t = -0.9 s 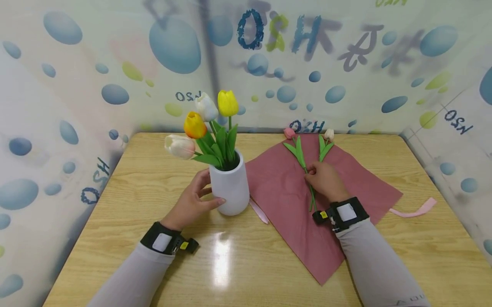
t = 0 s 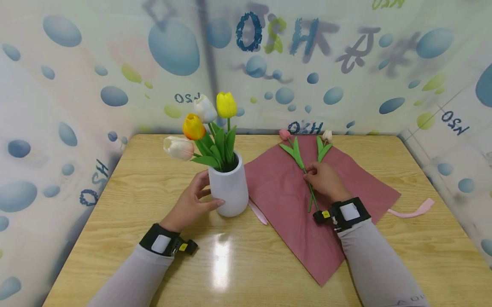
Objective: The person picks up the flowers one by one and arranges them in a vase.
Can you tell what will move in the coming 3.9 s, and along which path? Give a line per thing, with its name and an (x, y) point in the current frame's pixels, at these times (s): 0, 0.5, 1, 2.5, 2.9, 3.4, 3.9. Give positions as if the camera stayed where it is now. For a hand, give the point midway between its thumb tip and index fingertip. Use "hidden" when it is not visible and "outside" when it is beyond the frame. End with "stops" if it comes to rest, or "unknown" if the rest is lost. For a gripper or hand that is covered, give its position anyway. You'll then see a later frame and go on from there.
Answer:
pink tulip: (302, 167) (303, 165) (301, 152) (316, 140) (316, 136) (305, 117) (295, 105)
right hand: (302, 173) (301, 171) (300, 161) (307, 150) (306, 142) (293, 122) (281, 115)

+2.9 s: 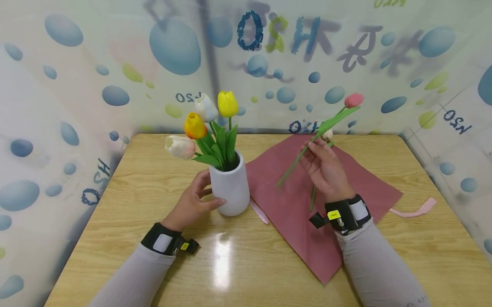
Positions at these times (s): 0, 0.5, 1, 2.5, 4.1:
pink tulip: (317, 135) (306, 116) (297, 105) (244, 121) (241, 146)
right hand: (308, 141) (295, 121) (282, 114) (236, 143) (231, 152)

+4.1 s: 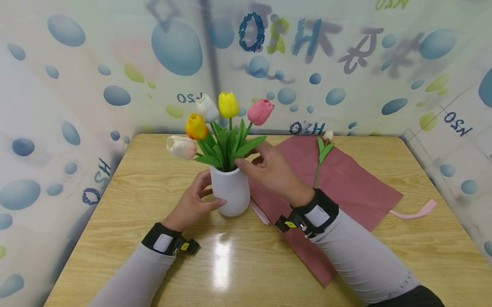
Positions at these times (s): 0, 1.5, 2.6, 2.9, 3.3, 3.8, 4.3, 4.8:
cream tulip with a pale pink tint: (319, 166) (319, 166) (320, 165) (322, 164) (324, 163) (325, 164) (324, 162) (328, 149)
right hand: (232, 152) (314, 148) (314, 174) (317, 175) (318, 170) (319, 167) (318, 164) (322, 153)

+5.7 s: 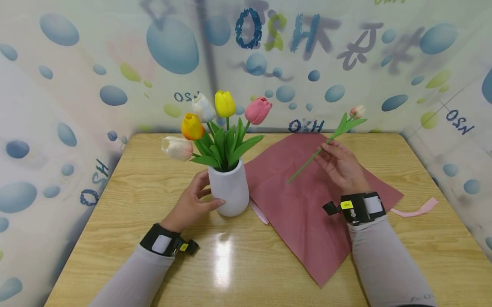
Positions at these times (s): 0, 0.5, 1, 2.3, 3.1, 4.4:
cream tulip with a pale pink tint: (328, 141) (325, 137) (315, 126) (297, 116) (271, 122) (244, 135)
right hand: (322, 144) (320, 139) (307, 126) (274, 130) (248, 146) (231, 157)

